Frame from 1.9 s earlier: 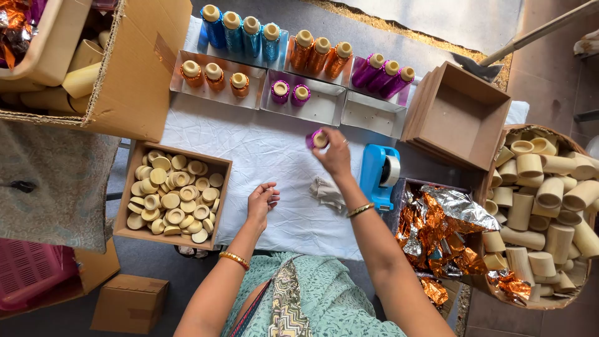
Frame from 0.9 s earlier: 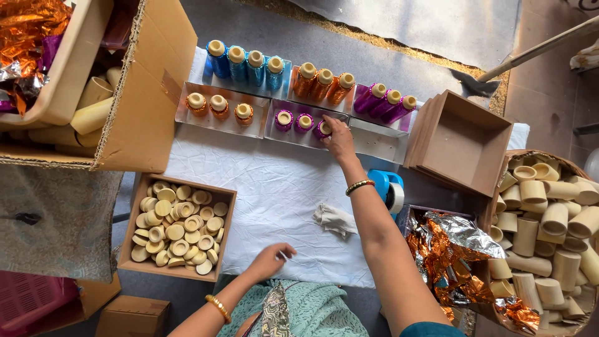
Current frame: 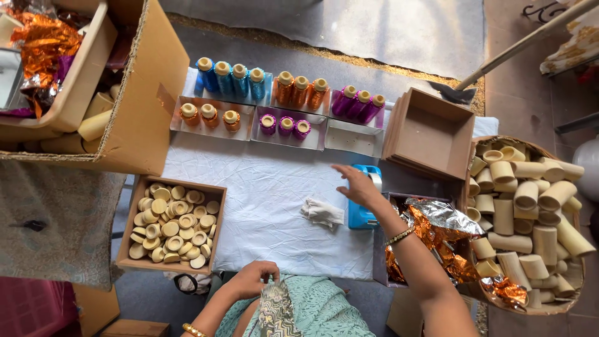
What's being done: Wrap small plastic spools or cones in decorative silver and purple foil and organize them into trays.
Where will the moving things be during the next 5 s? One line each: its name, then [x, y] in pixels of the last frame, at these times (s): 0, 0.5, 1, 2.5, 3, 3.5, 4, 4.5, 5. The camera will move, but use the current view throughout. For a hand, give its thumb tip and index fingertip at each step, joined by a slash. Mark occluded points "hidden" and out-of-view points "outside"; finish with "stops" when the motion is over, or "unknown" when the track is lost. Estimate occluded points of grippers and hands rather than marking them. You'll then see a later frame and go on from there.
crumpled silver foil sheet: [446, 216] [446, 216] [446, 216] [446, 216] [447, 211] [428, 206] [454, 216] stops
left hand: [278, 291]/[274, 283] [247, 258]/[234, 259] [220, 291]/[218, 288] [224, 295]/[222, 295] [306, 250]/[309, 236] [313, 274]/[319, 256] [321, 263]/[326, 245] [325, 264]/[329, 247] [327, 270]/[332, 255]
right hand: [336, 191]/[332, 164] [303, 192]/[304, 168] [296, 140]/[308, 119] [338, 184]/[340, 182] [469, 223]/[470, 220] [406, 221]/[410, 215] [398, 241]/[406, 218] [436, 223]/[440, 212] [474, 205]/[482, 201]

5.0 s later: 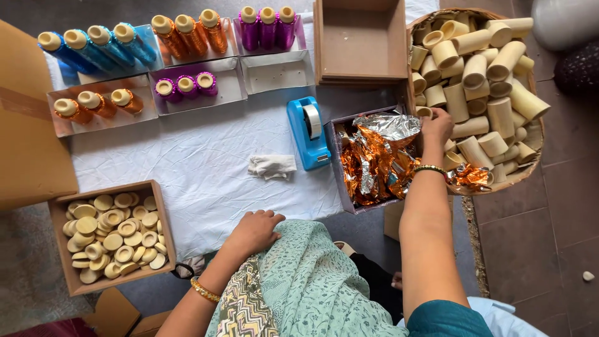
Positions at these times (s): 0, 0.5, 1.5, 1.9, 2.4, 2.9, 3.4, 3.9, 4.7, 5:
small white wiping cloth: [271, 167] [271, 167] [242, 163] [236, 169] [233, 170] [230, 174] [232, 175] [235, 168] [229, 180] [229, 179]
short bare beige tube spool: [425, 113] [291, 168] [243, 189] [240, 193] [238, 194] [238, 195] [230, 195] [234, 191] stops
left hand: [279, 237]/[281, 219] [281, 207]/[270, 175] [221, 186]/[234, 173] [225, 183]/[238, 176] [221, 183]/[230, 175] [223, 184]/[229, 177] [227, 186]/[227, 177] [230, 181]/[225, 171] [210, 175]/[225, 173] [211, 174]/[225, 170]
right hand: [422, 117]/[430, 110] [304, 165]/[299, 157] [243, 167]/[232, 159] [240, 179]/[231, 165] [237, 181]/[227, 165] [233, 184]/[225, 168] [232, 189]/[226, 170] [239, 177]/[230, 163] [235, 191]/[225, 180] [232, 186]/[224, 179]

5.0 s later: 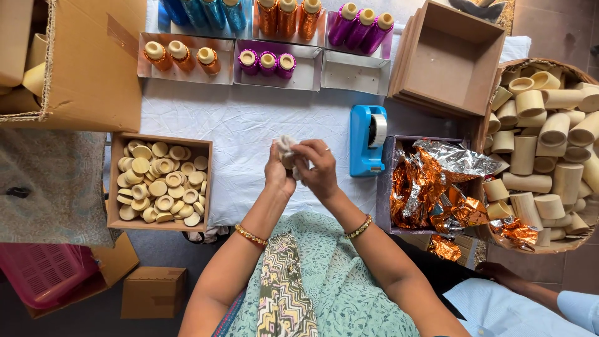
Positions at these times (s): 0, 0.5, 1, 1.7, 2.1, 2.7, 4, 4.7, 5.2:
small white wiping cloth: [288, 152] [313, 157] [303, 173] [305, 176] [303, 165] [294, 129] [293, 142] [299, 148] [285, 148]
short bare beige tube spool: [288, 168] [291, 155] [294, 165] [296, 163] [294, 155] [300, 145] [305, 136] [309, 152] [305, 148]
left hand: [271, 143]/[284, 143] [308, 168]/[287, 126] [304, 177]/[301, 142] [300, 160]/[305, 132] [295, 159]/[304, 131] [286, 136]/[295, 121] [302, 137]/[305, 133] [292, 165]/[304, 155] [298, 155]/[296, 150]
right hand: [298, 157]/[294, 148] [320, 149]/[317, 136] [300, 164]/[296, 155] [304, 157]/[304, 152] [303, 153]/[303, 147] [291, 162]/[299, 130] [310, 127]/[307, 128] [309, 131]/[303, 144] [303, 133]/[293, 130]

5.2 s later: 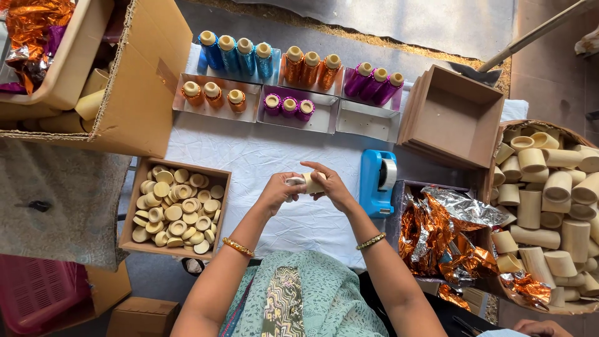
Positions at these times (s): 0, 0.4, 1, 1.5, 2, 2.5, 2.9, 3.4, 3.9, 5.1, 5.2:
small white wiping cloth: [295, 182] [295, 175] [295, 201] [280, 206] [313, 177] [293, 185] [279, 172] [293, 169] [294, 174] [284, 167] [287, 168]
short bare beige tube spool: [314, 183] [308, 178] [306, 175] [311, 165] stops
round beige cap: hidden hidden hidden hidden hidden [205, 183] [273, 181] [295, 185] [290, 184] stops
left hand: [306, 189]/[304, 184] [291, 177]/[290, 166] [302, 187]/[305, 165] [286, 195]/[280, 187] [274, 185]/[280, 182] [217, 187]/[220, 181] [274, 179]/[277, 169] [293, 182]/[297, 175] [292, 182]/[289, 174] [282, 174]/[290, 167] [286, 175]/[291, 166]
right hand: [312, 169]/[303, 166] [315, 167]/[307, 172] [300, 185]/[305, 181] [314, 174]/[317, 170] [310, 185]/[305, 174] [307, 200]/[295, 191] [289, 192]/[281, 176] [303, 177]/[300, 167] [296, 185]/[297, 167] [297, 185]/[287, 174] [294, 184]/[290, 174]

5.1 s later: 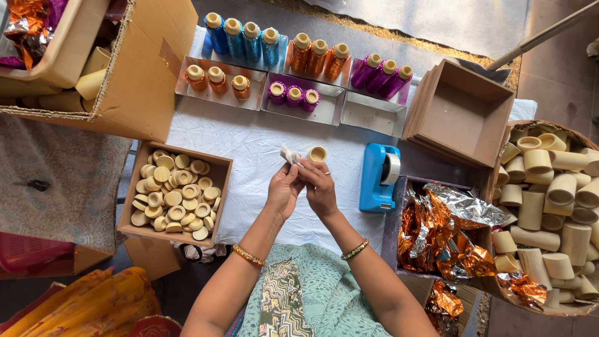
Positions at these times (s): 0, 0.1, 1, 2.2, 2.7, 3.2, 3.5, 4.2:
small white wiping cloth: [293, 157] [296, 159] [300, 161] [296, 174] [289, 181] [293, 175] [302, 193] [300, 182]
round beige cap: [297, 170] [298, 172] [301, 173] [291, 179] [285, 183] [290, 176] stops
left hand: [290, 165]/[298, 158] [294, 166]/[299, 158] [304, 173]/[303, 166] [282, 168]/[294, 159] [274, 172]/[282, 160] [283, 163]/[298, 160] [287, 165]/[299, 156] [290, 167]/[288, 136]
right hand: [305, 177]/[296, 165] [302, 176]/[299, 166] [306, 173]/[305, 156] [303, 188]/[292, 178] [290, 195]/[287, 188] [294, 187]/[291, 178] [295, 183]/[292, 181] [301, 189]/[298, 181]

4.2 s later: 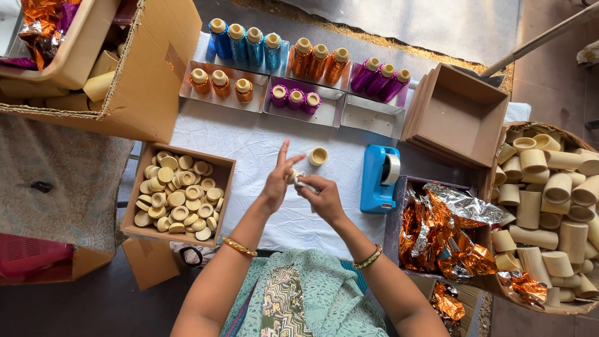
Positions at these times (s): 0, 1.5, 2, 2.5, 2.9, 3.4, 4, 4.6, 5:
small white wiping cloth: [299, 182] [304, 194] [302, 194] [299, 186] [302, 174] [321, 176] [313, 175] stops
round beige cap: [291, 176] [296, 179] [293, 181] [294, 180] [298, 175] [299, 170] [305, 172] stops
left hand: [288, 166]/[285, 136] [294, 167]/[296, 140] [291, 165]/[297, 141] [292, 166]/[290, 142] [295, 161]/[310, 160] [293, 160]/[299, 147] [307, 172]/[308, 165] stops
right hand: [299, 188]/[296, 181] [301, 183]/[296, 180] [298, 187]/[295, 180] [296, 191]/[294, 181] [301, 183]/[299, 175] [319, 173]/[315, 166] [313, 176]/[313, 162] stops

